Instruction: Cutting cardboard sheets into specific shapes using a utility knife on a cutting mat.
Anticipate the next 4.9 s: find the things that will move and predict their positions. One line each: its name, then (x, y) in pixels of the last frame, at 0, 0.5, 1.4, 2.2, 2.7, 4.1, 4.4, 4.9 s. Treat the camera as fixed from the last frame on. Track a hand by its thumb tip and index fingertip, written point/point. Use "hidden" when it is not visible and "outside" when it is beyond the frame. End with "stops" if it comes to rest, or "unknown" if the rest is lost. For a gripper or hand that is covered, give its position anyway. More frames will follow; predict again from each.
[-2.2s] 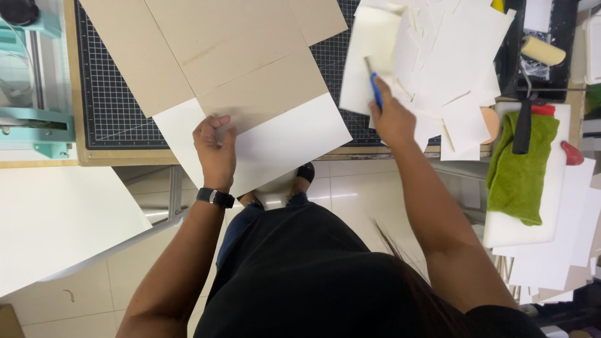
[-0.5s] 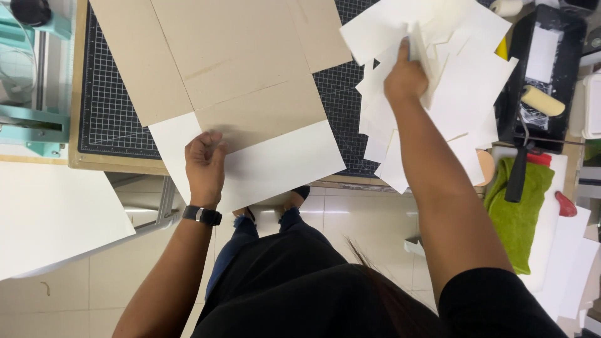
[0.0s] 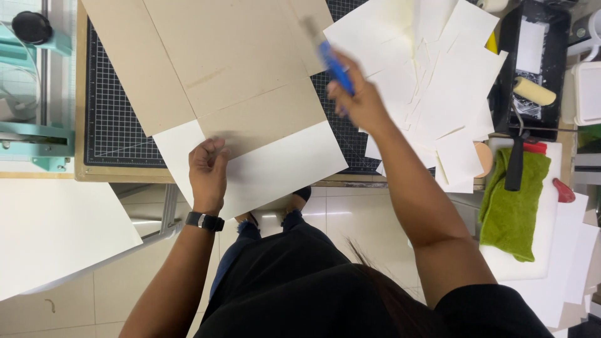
blue utility knife: (334, 66) (398, 59) (333, 137) (351, 116) (344, 108) (285, 130) stops
cross-shaped brown cardboard sheet: (218, 47) (220, 52) (254, 78) (254, 27) (246, 11) (223, 47) (233, 60) (241, 67)
left hand: (225, 150)/(222, 143) (231, 147)/(225, 140) (258, 134)/(259, 119) (188, 37)/(158, 10) (174, 22)/outside (238, 119)/(227, 99) (244, 124)/(234, 109) (244, 123)/(235, 110)
right hand: (332, 82)/(334, 49) (391, 68)/(402, 46) (331, 147)/(340, 124) (351, 113)/(366, 103) (345, 105)/(359, 96) (292, 144)/(284, 120) stops

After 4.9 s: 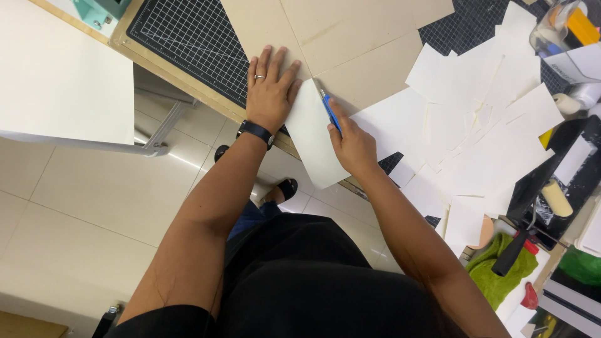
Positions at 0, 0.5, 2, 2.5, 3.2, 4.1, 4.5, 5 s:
blue utility knife: (331, 110) (328, 107) (344, 143) (350, 153) (377, 201) (445, 104) (438, 103) (437, 105)
cross-shaped brown cardboard sheet: (329, 23) (336, 42) (348, 65) (349, 73) (355, 82) outside outside outside
left hand: (299, 80)/(297, 63) (300, 80)/(297, 63) (299, 79)/(296, 65) (298, 78)/(296, 64) (298, 77)/(296, 64) (259, 12)/outside outside outside
right hand: (332, 126)/(332, 101) (332, 125)/(331, 99) (349, 162)/(347, 137) (356, 173)/(354, 147) (379, 218)/(378, 193) (436, 115)/(451, 97) (430, 114)/(448, 100) (425, 110)/(448, 105)

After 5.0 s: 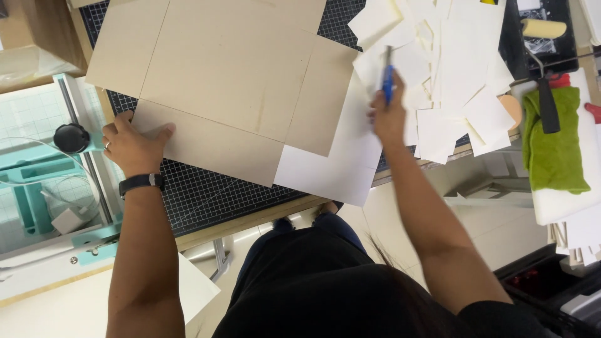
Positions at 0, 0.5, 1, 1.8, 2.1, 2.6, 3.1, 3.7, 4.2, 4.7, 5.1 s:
blue utility knife: (388, 81) (363, 82) (356, 44) outside outside outside (295, 10) (313, 26) (395, 64) (442, 174) (496, 115)
cross-shaped brown cardboard sheet: (230, 66) (232, 89) (234, 92) (231, 86) (233, 88) (229, 89) (227, 90) (228, 89) (226, 80) (230, 79) (231, 86)
rectangular white paper strip: (319, 175) (319, 175) (319, 175) (319, 175) (319, 175) (319, 175) (319, 175) (319, 175) (319, 175) (380, 171) (452, 73)
left hand: (174, 129)/(131, 116) (186, 175)/(151, 164) (230, 147)/(218, 132) (279, 4)/outside (279, 5)/outside (277, 8)/outside (277, 6)/outside (273, 4)/outside (270, 3)/outside (293, 86)/(299, 73) (332, 116)/(331, 96)
right hand: (383, 92)/(396, 72) (362, 83)/(373, 66) (352, 55)/(361, 32) (298, 11)/outside (297, 9)/outside (297, 14)/outside (299, 27)/(297, 5) (314, 34)/(311, 21) (382, 79)/(394, 83) (415, 176)/(432, 177) (474, 103)/(487, 110)

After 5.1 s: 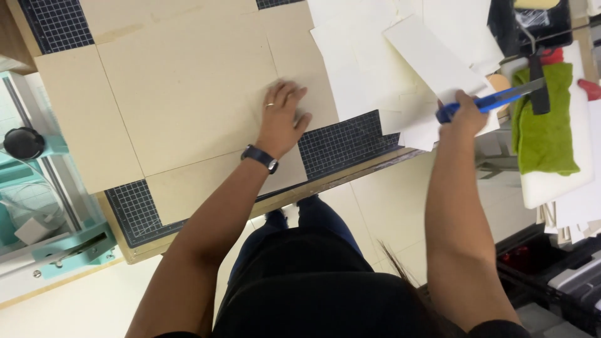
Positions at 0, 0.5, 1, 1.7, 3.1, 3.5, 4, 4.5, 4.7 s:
blue utility knife: (484, 103) (353, 69) (370, 14) (367, 39) (311, 51) (316, 70) (324, 97) (331, 119) (332, 118)
cross-shaped brown cardboard sheet: (193, 84) (201, 92) (202, 89) (194, 99) (182, 106) stops
left hand: (308, 112)/(306, 90) (277, 64)/(284, 50) (276, 52)/(280, 34) (282, 31)/(270, 20) (291, 53)/(283, 36) (291, 53)/(283, 35) (292, 54)/(283, 35) (294, 59)/(284, 40) (311, 96)/(301, 77)
right hand: (460, 91)/(473, 98) (351, 79)/(358, 71) (370, 35)/(373, 12) (370, 53)/(373, 42) (314, 67)/(312, 44) (319, 89)/(318, 65) (326, 114)/(326, 90) (333, 137)/(334, 113) (333, 136)/(334, 112)

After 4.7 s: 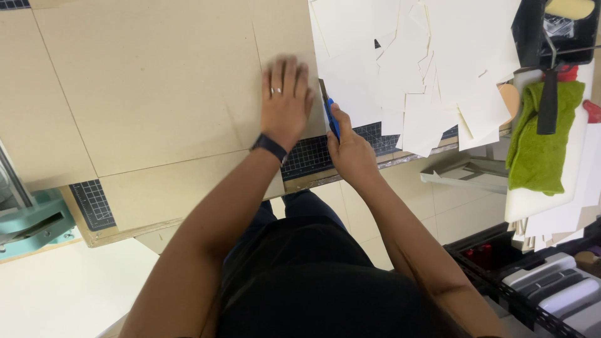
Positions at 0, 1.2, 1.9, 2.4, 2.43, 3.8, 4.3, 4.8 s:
blue utility knife: (332, 114) (335, 146) (340, 173) (351, 135) (349, 131) (468, 100) (470, 46) (476, 19)
cross-shaped brown cardboard sheet: (160, 80) (157, 90) (158, 89) (157, 91) (159, 92) (206, 71) (165, 85) (164, 81)
long white paper offcut: hidden hidden (349, 88) (349, 88) (349, 88) outside outside outside
left hand: (312, 85)/(303, 61) (311, 92)/(304, 72) (312, 92)/(304, 71) (307, 93)/(306, 74) (307, 92)/(306, 74) outside (219, 144)/(202, 138) (168, 200)/(135, 229)
right hand: (330, 134)/(334, 107) (333, 168)/(339, 141) (336, 192)/(342, 167) (350, 157)/(358, 128) (349, 152)/(355, 124) (504, 96)/(477, 104) (478, 77)/(501, 28) (333, 112)/(340, 85)

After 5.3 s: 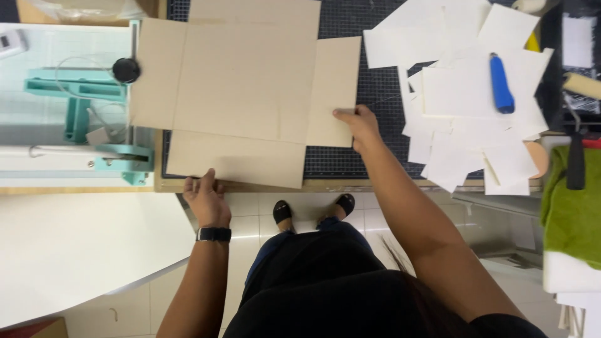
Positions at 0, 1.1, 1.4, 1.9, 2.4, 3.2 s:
cross-shaped brown cardboard sheet: (246, 83) (282, 75) (260, 66) (260, 66) (260, 66) hidden
left hand: (213, 167)/(189, 179) (241, 178)/(247, 184) (268, 182)/(279, 182) (392, 209)/(397, 198) (465, 232)/(463, 233) (485, 250)/(457, 251)
right hand: (330, 112)/(343, 109) (396, 81)/(413, 61) (390, 152)/(398, 136) (401, 325)/(409, 326) (471, 317)/(472, 314) outside

